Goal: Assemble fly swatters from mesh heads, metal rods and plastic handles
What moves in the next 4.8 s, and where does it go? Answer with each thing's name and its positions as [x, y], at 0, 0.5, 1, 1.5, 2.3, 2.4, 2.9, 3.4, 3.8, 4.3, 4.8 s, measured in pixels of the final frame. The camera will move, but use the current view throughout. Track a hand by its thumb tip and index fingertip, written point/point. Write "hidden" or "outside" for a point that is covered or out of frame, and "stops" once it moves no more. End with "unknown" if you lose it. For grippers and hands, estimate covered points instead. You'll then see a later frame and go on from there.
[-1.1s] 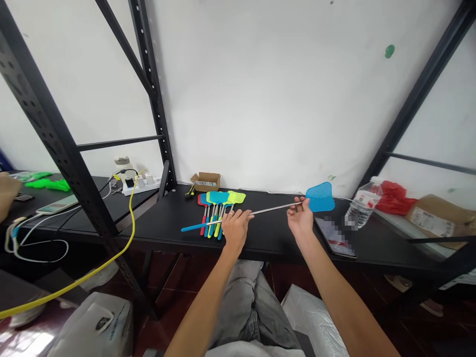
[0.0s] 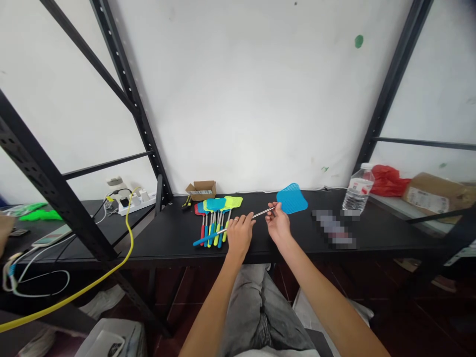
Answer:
blue telescopic fly swatter: [259, 214] [298, 198] [293, 202] [267, 201] [267, 197] [271, 197] [285, 210] [286, 213] [288, 212] [291, 215] [291, 215]
neon yellow telescopic fly swatter: [230, 213] [230, 213] [230, 213] [230, 213] [230, 213] [230, 213] [232, 214] [243, 216] [244, 212] [250, 207] [260, 208]
left hand: [254, 221]/[253, 213] [253, 220]/[250, 217] [261, 228]/[253, 234] [258, 224]/[252, 233] [258, 223]/[252, 230] [257, 224]/[253, 229] [244, 225]/[240, 224] [238, 227]/[241, 222] [239, 224]/[242, 214] [242, 221]/[245, 211] [253, 222]/[254, 213]
right hand: [279, 200]/[276, 204] [330, 179]/[325, 184] [318, 180]/[313, 186] [269, 201]/[264, 207] [264, 205]/[261, 206] [272, 205]/[268, 206] [289, 214]/[289, 216] [292, 216]/[293, 214] [292, 216]/[294, 212] [272, 206]/[270, 207] [263, 203]/[258, 203]

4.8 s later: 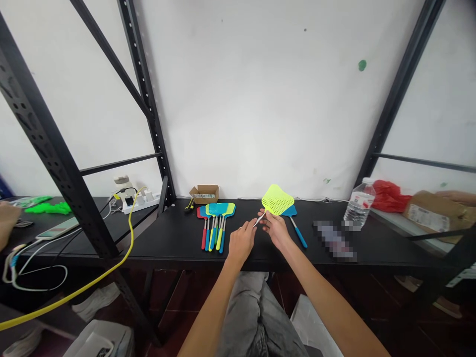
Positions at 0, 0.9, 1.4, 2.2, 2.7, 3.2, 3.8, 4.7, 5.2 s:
neon yellow telescopic fly swatter: [263, 215] [263, 224] [261, 224] [260, 224] [260, 224] [270, 218] [272, 223] [274, 220] [275, 218]
right hand: [266, 211]/[261, 211] [264, 220]/[262, 218] [265, 219]/[264, 218] [262, 223]/[261, 220] [260, 221]/[261, 220] [282, 208]/[284, 208] [261, 224]/[260, 226] [271, 216]/[269, 219] [273, 214]/[272, 217]

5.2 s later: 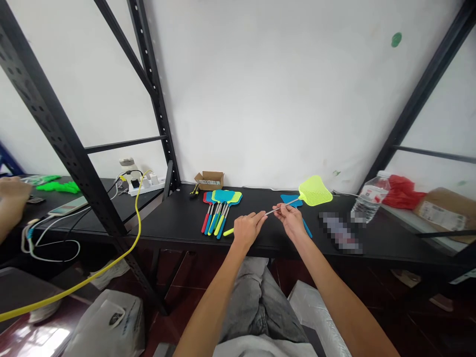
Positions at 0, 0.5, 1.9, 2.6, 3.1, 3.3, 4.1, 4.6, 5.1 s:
neon yellow telescopic fly swatter: [281, 207] [283, 206] [288, 205] [298, 198] [298, 195] [300, 196] [304, 192] [312, 188] [320, 186]
right hand: [280, 203]/[278, 206] [284, 199]/[283, 203] [269, 211]/[266, 213] [288, 198]/[285, 201] [284, 200]/[279, 201] [268, 209]/[266, 210] [275, 203]/[272, 208] [291, 194]/[289, 197] [304, 190]/[302, 192]

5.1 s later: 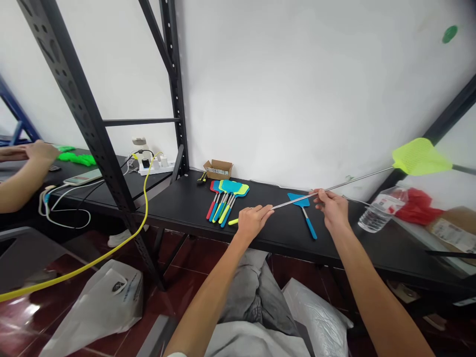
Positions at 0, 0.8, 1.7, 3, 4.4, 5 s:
neon yellow telescopic fly swatter: [335, 187] [382, 181] [352, 111] [279, 151] [265, 174] [264, 188]
left hand: [271, 213]/[271, 208] [270, 217]/[263, 220] [263, 204]/[252, 216] stops
right hand: [317, 189]/[314, 192] [375, 177]/[366, 180] [330, 129]/[318, 142] [263, 181]/[256, 184] [274, 151]/[272, 155] [274, 176]/[269, 178]

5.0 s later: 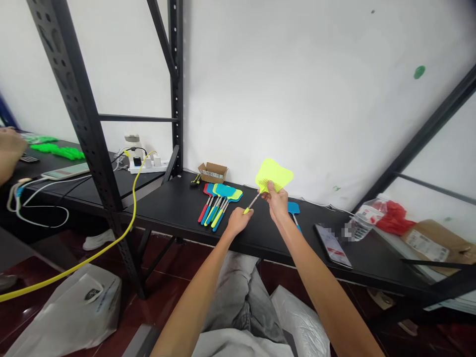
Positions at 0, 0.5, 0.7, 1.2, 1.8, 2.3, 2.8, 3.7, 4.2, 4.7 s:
neon yellow telescopic fly swatter: [260, 193] [260, 191] [259, 192] [270, 188] [290, 211] [287, 213] [294, 214] stops
neon yellow telescopic fly swatter: [222, 205] [222, 205] [222, 205] [222, 205] [222, 205] [222, 205] [222, 205] [243, 201] [268, 204] [270, 211]
blue telescopic fly swatter: [225, 206] [225, 206] [225, 206] [225, 206] [225, 206] [225, 206] [225, 206] [236, 196] [237, 206] [237, 206]
left hand: [254, 210]/[246, 221] [253, 209]/[247, 221] [252, 209]/[246, 220] [257, 212]/[250, 220] [257, 213]/[253, 220] [256, 213]/[253, 221] [245, 216]/[241, 210] [241, 209]/[246, 201] [269, 210]/[270, 207] [274, 211]/[275, 218]
right hand: [270, 182]/[265, 184] [263, 186]/[257, 187] [261, 186]/[256, 187] [262, 195]/[257, 195] [288, 213]/[291, 213] [285, 215]/[287, 216] [278, 212]/[278, 211] [263, 211]/[259, 212] [272, 202]/[266, 203] [276, 199]/[272, 205]

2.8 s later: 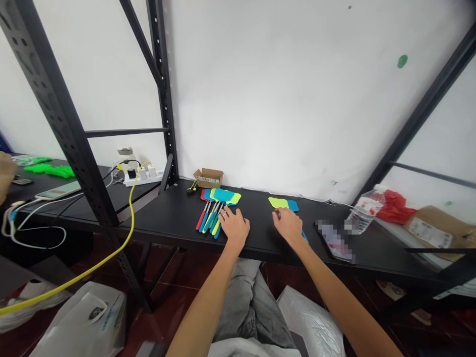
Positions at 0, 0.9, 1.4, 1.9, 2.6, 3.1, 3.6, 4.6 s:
neon yellow telescopic fly swatter: [221, 208] [240, 205] [264, 206] [267, 212] [272, 208] [274, 207] [276, 210] [281, 208]
blue telescopic fly swatter: [225, 207] [233, 200] [239, 210] stops
left hand: [243, 219]/[238, 213] [237, 213]/[242, 204] [265, 211]/[267, 208] [270, 212]/[273, 219] [268, 215]/[269, 222] [269, 216]/[269, 227] [267, 220]/[264, 228] [260, 225]/[256, 230]
right hand: [275, 213]/[276, 212] [260, 213]/[256, 214] [268, 203]/[262, 205] [272, 200]/[268, 206] [277, 196]/[272, 200] [279, 197]/[275, 202] [287, 195]/[281, 200] [293, 195]/[288, 200]

